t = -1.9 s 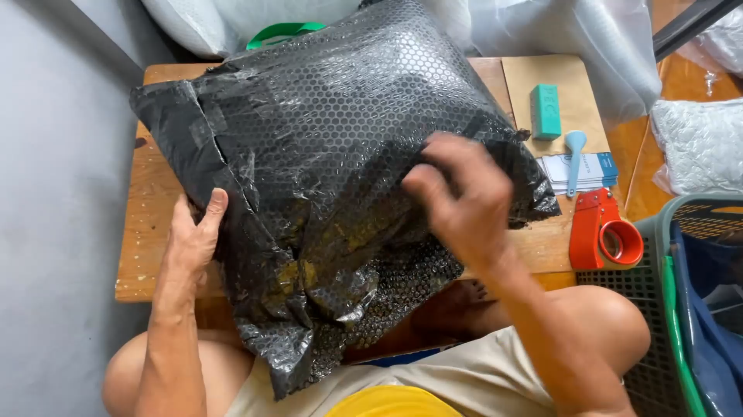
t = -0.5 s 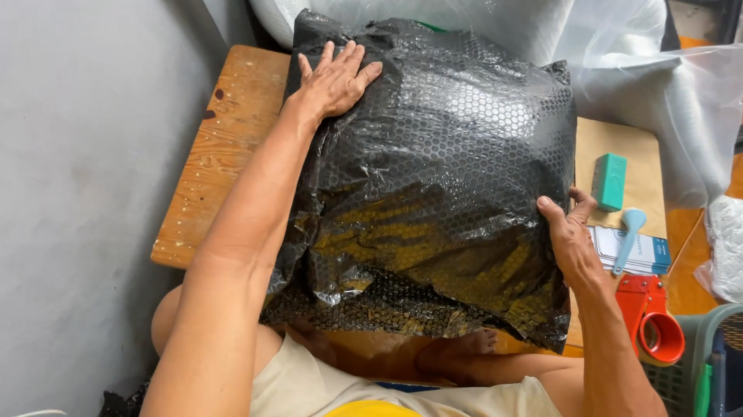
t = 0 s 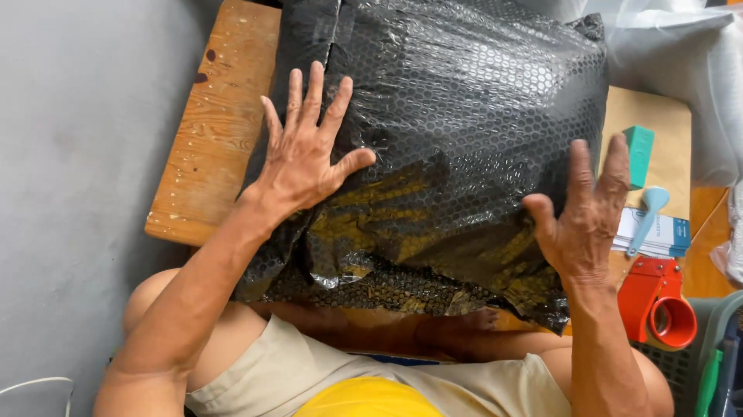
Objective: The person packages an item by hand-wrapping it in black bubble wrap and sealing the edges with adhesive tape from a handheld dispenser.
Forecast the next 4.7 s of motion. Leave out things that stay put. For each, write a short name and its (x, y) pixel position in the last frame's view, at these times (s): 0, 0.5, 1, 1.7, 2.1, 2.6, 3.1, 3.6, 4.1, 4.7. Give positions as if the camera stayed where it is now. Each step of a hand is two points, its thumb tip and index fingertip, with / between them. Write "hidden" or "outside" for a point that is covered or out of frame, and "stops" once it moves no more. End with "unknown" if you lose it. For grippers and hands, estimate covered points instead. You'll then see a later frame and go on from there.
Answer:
black bubble-wrapped package: (435, 151) (420, 158) (428, 166) (429, 177) (424, 178) (419, 178) (421, 174) (417, 173) (418, 164) (428, 175)
left hand: (372, 158)/(349, 81) (381, 238)/(369, 134) (380, 196)/(453, 196) (435, 250)/(437, 246) (424, 263)/(463, 247) (495, 270)/(505, 265) (542, 266)/(531, 255) (530, 274)/(544, 254) (554, 267)/(544, 261) (523, 304)/(528, 278)
right hand: (527, 192)/(575, 140) (441, 241)/(487, 175) (445, 221)/(464, 192) (452, 254)/(462, 245) (444, 275)/(462, 248) (523, 319)/(523, 320) (530, 327)/(527, 340) (526, 329)/(520, 342) (520, 328)/(514, 337) (550, 351)/(573, 347)

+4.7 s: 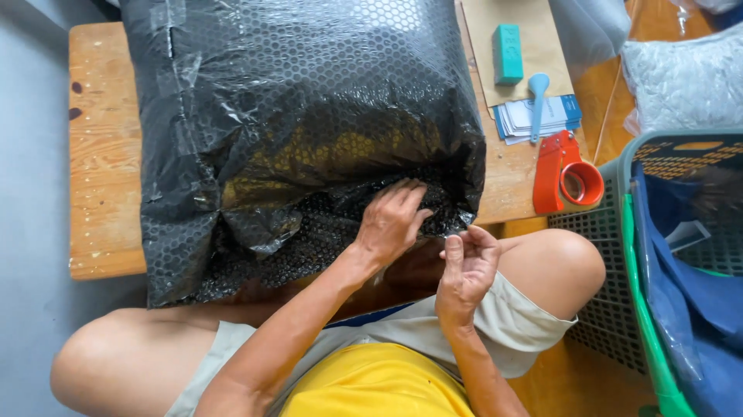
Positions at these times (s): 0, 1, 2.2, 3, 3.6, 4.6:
black bubble-wrapped package: (304, 122) (290, 111) (283, 115) (293, 107) (299, 104) (294, 108)
left hand: (429, 211)/(426, 187) (187, 280)/(99, 277) (192, 264)/(175, 246) (263, 213)/(257, 194) (287, 198)/(271, 179) (277, 205)/(235, 194)
right hand: (451, 236)/(470, 227) (248, 221)/(277, 187) (195, 233)/(182, 202) (304, 198)/(290, 183) (303, 210)/(307, 171) (297, 216)/(302, 180)

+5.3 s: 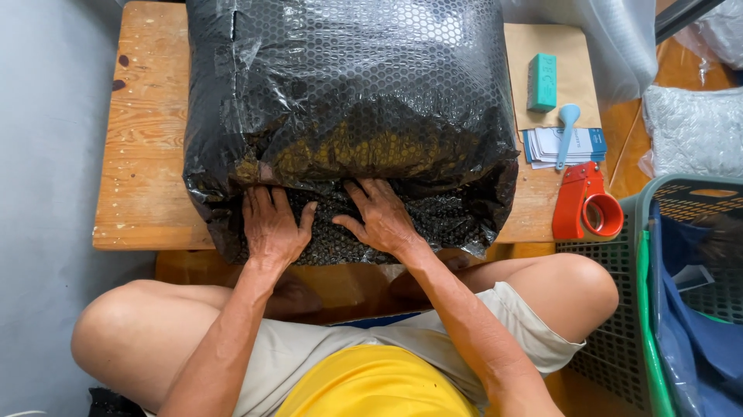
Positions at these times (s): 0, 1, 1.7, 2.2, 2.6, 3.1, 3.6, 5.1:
left hand: (316, 203)/(277, 188) (317, 207)/(293, 204) (326, 195)/(314, 172) (329, 198)/(303, 186) (332, 196)/(305, 185) (367, 201)/(351, 178) (365, 201)/(346, 174) (333, 193)/(320, 176)
right hand: (335, 217)/(346, 184) (343, 202)/(365, 168) (337, 210)/(357, 170) (337, 206)/(363, 173) (404, 181)/(424, 184) (401, 198)/(421, 179) (447, 162)/(492, 137) (380, 199)/(403, 179)

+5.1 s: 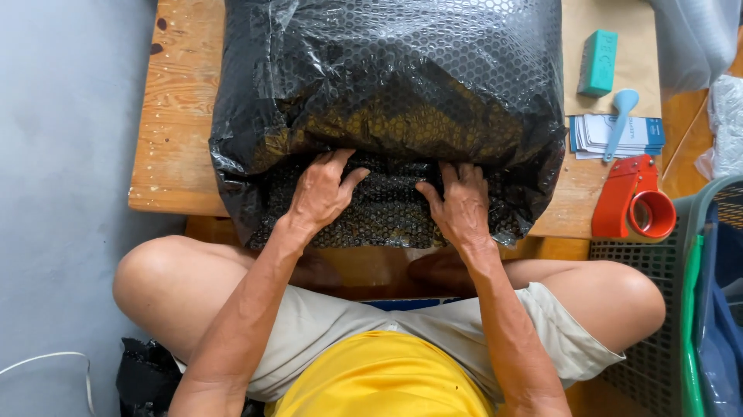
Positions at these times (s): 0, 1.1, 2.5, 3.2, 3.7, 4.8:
black bubble-wrapped package: (389, 93) (400, 100) (393, 112) stops
red tape dispenser: (632, 202) (659, 201) (443, 285) (472, 283) (465, 292) (453, 302)
left hand: (368, 173)/(355, 154) (440, 209)/(439, 183) (387, 182)/(427, 184) (452, 252)/(449, 212) (447, 257)/(450, 227) (410, 255)/(424, 224)
right hand: (414, 183)/(441, 164) (622, 195)/(658, 221) (462, 296)/(449, 280) (505, 281)/(486, 291) (502, 289)/(477, 298) (465, 298)/(461, 305)

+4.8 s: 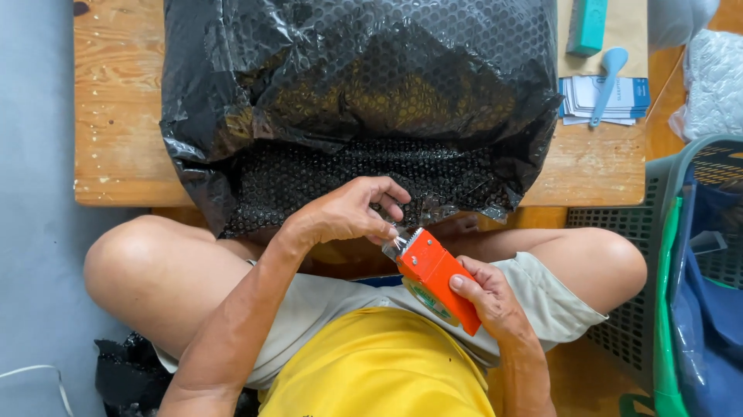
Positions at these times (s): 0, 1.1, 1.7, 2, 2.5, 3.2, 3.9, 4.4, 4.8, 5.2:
red tape dispenser: (438, 280) (421, 264) (411, 258) (413, 264) (410, 274) (415, 267) (452, 257) (629, 180) (598, 169) (598, 169)
piece of clear tape: hidden hidden hidden hidden (388, 210) (399, 203) (422, 208) (444, 213) (425, 203) (410, 199)
left hand: (392, 234)/(406, 200) (402, 209)/(399, 193) (392, 199)/(387, 176) (390, 194)/(382, 173) (383, 182)/(377, 161) (405, 203)/(388, 162) (499, 401)/(530, 405) (388, 207)/(426, 159) (358, 196)/(407, 153) (367, 222)/(394, 153)
right hand: (450, 276)/(446, 282) (431, 273)/(425, 271) (393, 287)/(413, 269) (398, 291)/(409, 269) (400, 296)/(409, 282) (407, 283)/(415, 282) (450, 271)/(446, 264) (595, 180)/(620, 193) (485, 204)/(488, 182) (431, 203)/(430, 198)

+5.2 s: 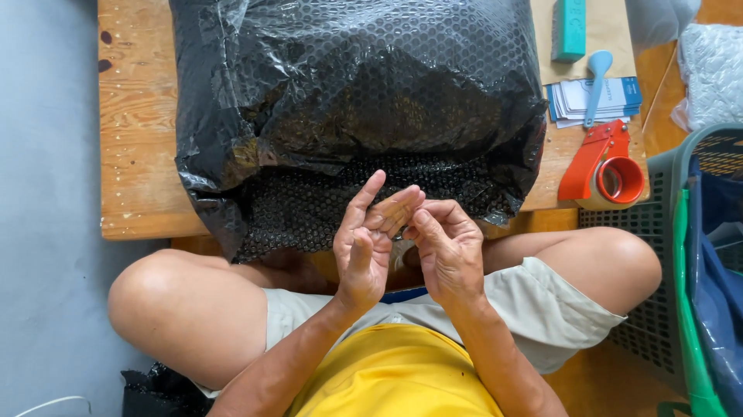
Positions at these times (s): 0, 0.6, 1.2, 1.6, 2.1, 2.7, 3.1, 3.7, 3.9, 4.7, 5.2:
black bubble-wrapped package: (358, 95) (358, 95) (360, 98) (349, 100) (343, 88) (356, 94) (365, 96) (354, 101) (350, 99) (350, 82) (352, 85)
piece of clear tape: (398, 213) (393, 236) (439, 223) (408, 200) (412, 173) (408, 181) (400, 190) (411, 183) (409, 187) (414, 194) (419, 186)
left hand: (355, 238)/(378, 172) (395, 295)/(370, 189) (352, 234)/(354, 214) (342, 222)/(341, 217) (335, 213)/(339, 205) (198, 216)/(163, 208) (221, 209)/(208, 210) (318, 227)/(298, 216) (365, 242)/(333, 159) (383, 134)/(422, 133) (398, 134)/(387, 135)
right hand: (421, 215)/(420, 211) (421, 228)/(420, 227) (433, 244)/(464, 236) (389, 238)/(418, 220) (418, 201)/(425, 196) (415, 208)/(417, 199) (412, 216)/(407, 205) (421, 201)/(419, 197) (419, 207)/(420, 199) (426, 209)/(426, 205) (429, 201)/(432, 198)

